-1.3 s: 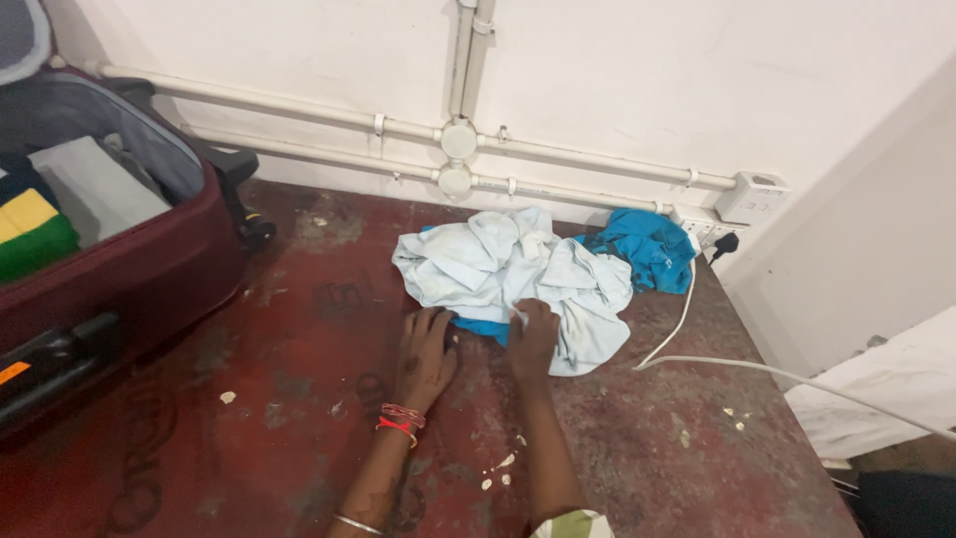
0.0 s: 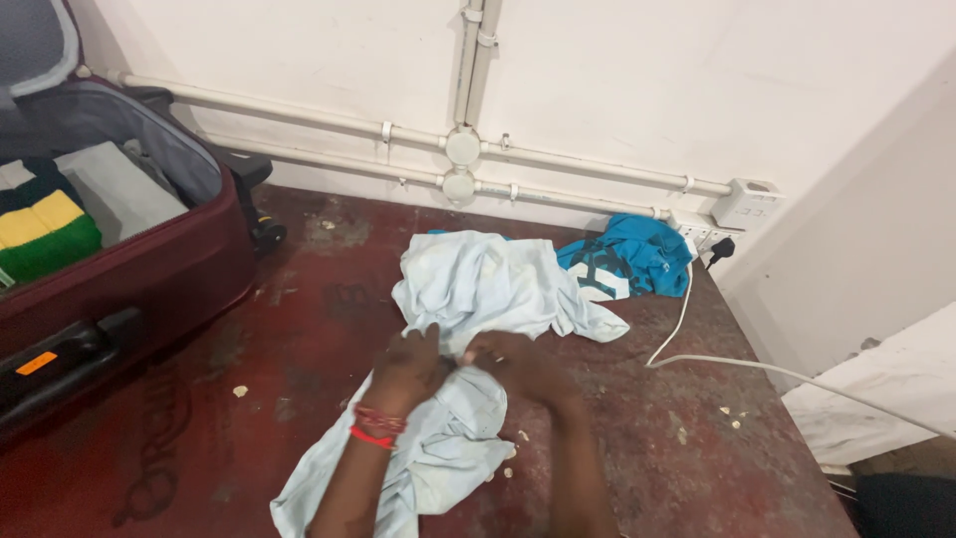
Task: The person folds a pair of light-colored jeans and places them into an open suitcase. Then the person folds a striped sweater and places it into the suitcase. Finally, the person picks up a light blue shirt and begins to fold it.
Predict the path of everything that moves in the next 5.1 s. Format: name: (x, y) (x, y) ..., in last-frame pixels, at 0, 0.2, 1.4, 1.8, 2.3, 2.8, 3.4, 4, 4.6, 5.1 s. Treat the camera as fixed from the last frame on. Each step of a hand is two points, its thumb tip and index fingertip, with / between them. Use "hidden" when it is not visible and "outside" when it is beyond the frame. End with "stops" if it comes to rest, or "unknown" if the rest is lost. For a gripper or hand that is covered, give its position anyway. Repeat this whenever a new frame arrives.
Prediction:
light blue garment: (456, 351) (456, 348) (387, 327) (395, 344) (422, 371) (418, 376) (463, 375) (468, 379) (502, 370) (331, 374)
left hand: (452, 370)/(435, 334) (446, 384)/(455, 357) (360, 354)/(377, 338) (338, 350)/(349, 321) (373, 322)/(367, 300) (346, 377)/(325, 347) (416, 355)/(410, 305) (460, 398)/(468, 371) (419, 330)/(408, 309) (0, 239)/outside
right hand: (467, 360)/(466, 353) (502, 345)/(505, 343) (426, 354)/(427, 336) (469, 329)/(469, 333) (557, 311)/(568, 291) (413, 358)/(416, 327) (592, 316)/(593, 281) (475, 333)/(483, 306) (567, 325)/(602, 288) (514, 373)/(504, 340)

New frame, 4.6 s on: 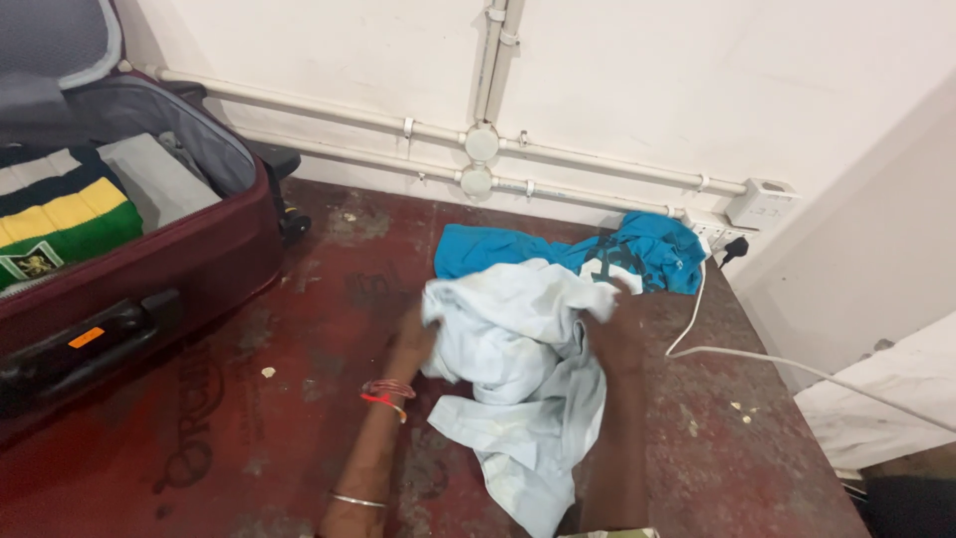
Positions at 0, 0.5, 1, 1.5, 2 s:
light blue garment: (520, 359) (362, 354) (327, 219) (458, 362) (439, 374)
left hand: (439, 319)/(429, 300) (95, 215)/(65, 180) outside (375, 530)/(400, 494) (299, 328)/(260, 327)
right hand: (583, 315)/(617, 280) (531, 363)/(520, 331) (640, 197)/(643, 171) (607, 305)/(596, 284) (462, 366)/(456, 343)

